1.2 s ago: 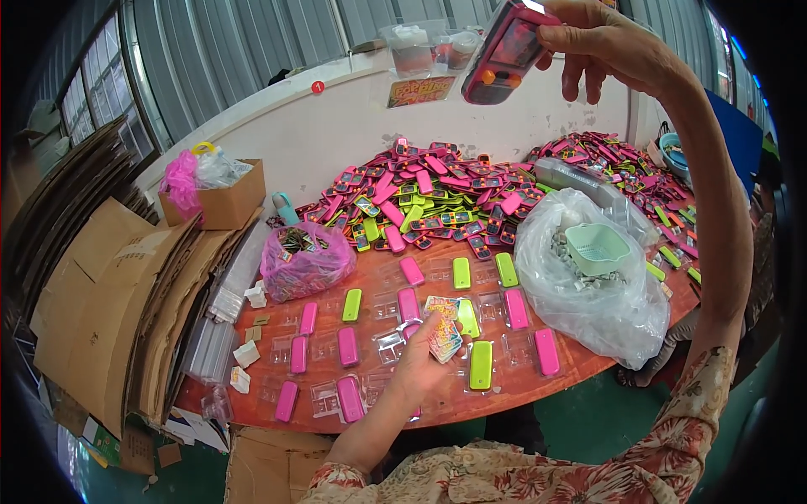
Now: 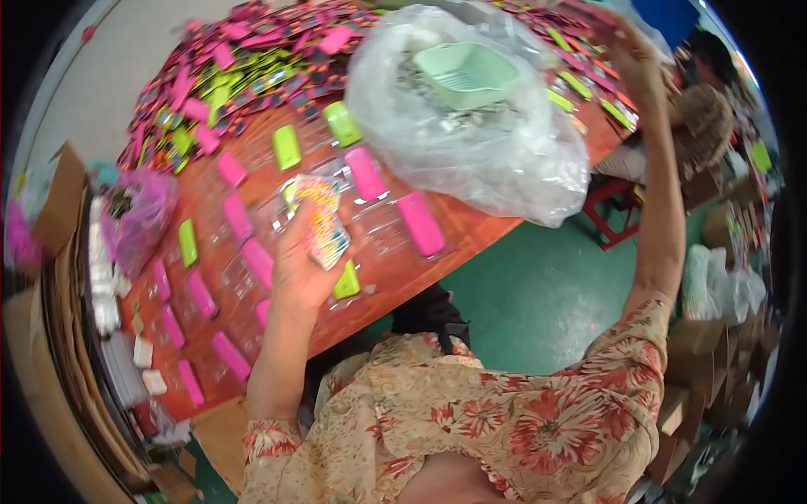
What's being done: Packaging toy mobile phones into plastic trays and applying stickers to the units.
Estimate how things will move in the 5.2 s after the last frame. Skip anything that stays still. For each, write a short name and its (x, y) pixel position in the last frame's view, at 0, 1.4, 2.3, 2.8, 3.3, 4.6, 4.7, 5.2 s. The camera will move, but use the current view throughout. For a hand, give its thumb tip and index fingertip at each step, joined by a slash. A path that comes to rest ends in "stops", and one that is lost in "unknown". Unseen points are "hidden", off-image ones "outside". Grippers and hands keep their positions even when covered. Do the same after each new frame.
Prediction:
pink toy phone: (590, 15) (607, 132) (596, 128) stops
stack of colorful stickers: (322, 222) (362, 205) (359, 289) (369, 298) (368, 279) stops
single colorful sticker with white back: hidden hidden (351, 264) (369, 261) (372, 252) (376, 220) stops
left hand: (306, 202)/(330, 197) (356, 192)/(371, 189) (360, 260)/(377, 249) (366, 274)/(380, 277) (371, 264)/(375, 255) (377, 265)/(380, 254) stops
right hand: (611, 37)/(601, 12) (615, 151)/(611, 134) (397, 244)/(363, 247) (432, 244)/(396, 237) (428, 245)/(400, 233) (396, 204)/(391, 199) (395, 205)/(390, 200) (396, 212)/(386, 211)

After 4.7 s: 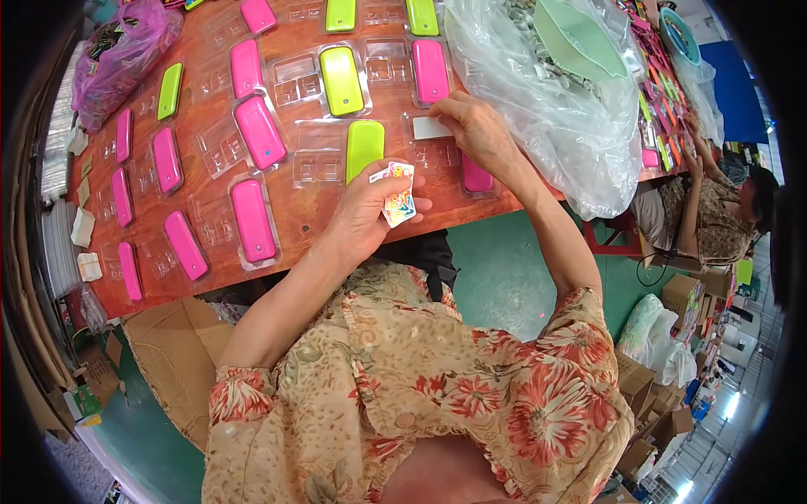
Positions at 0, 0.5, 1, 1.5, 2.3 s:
stack of colorful stickers: (397, 194) (393, 196) (387, 186) (355, 178) (355, 171)
clear plastic tray with pink toy phone: (458, 156) (458, 156) (458, 156) (437, 149) (441, 153)
left hand: (410, 178)/(413, 167) (407, 180)/(408, 170) (402, 172)/(402, 158) (370, 153)/(364, 145) (369, 148)/(362, 136)
right hand: (444, 121)/(440, 114) (442, 129)/(430, 122) (480, 159)/(494, 127) (458, 157)/(465, 133) (468, 168)/(476, 131)

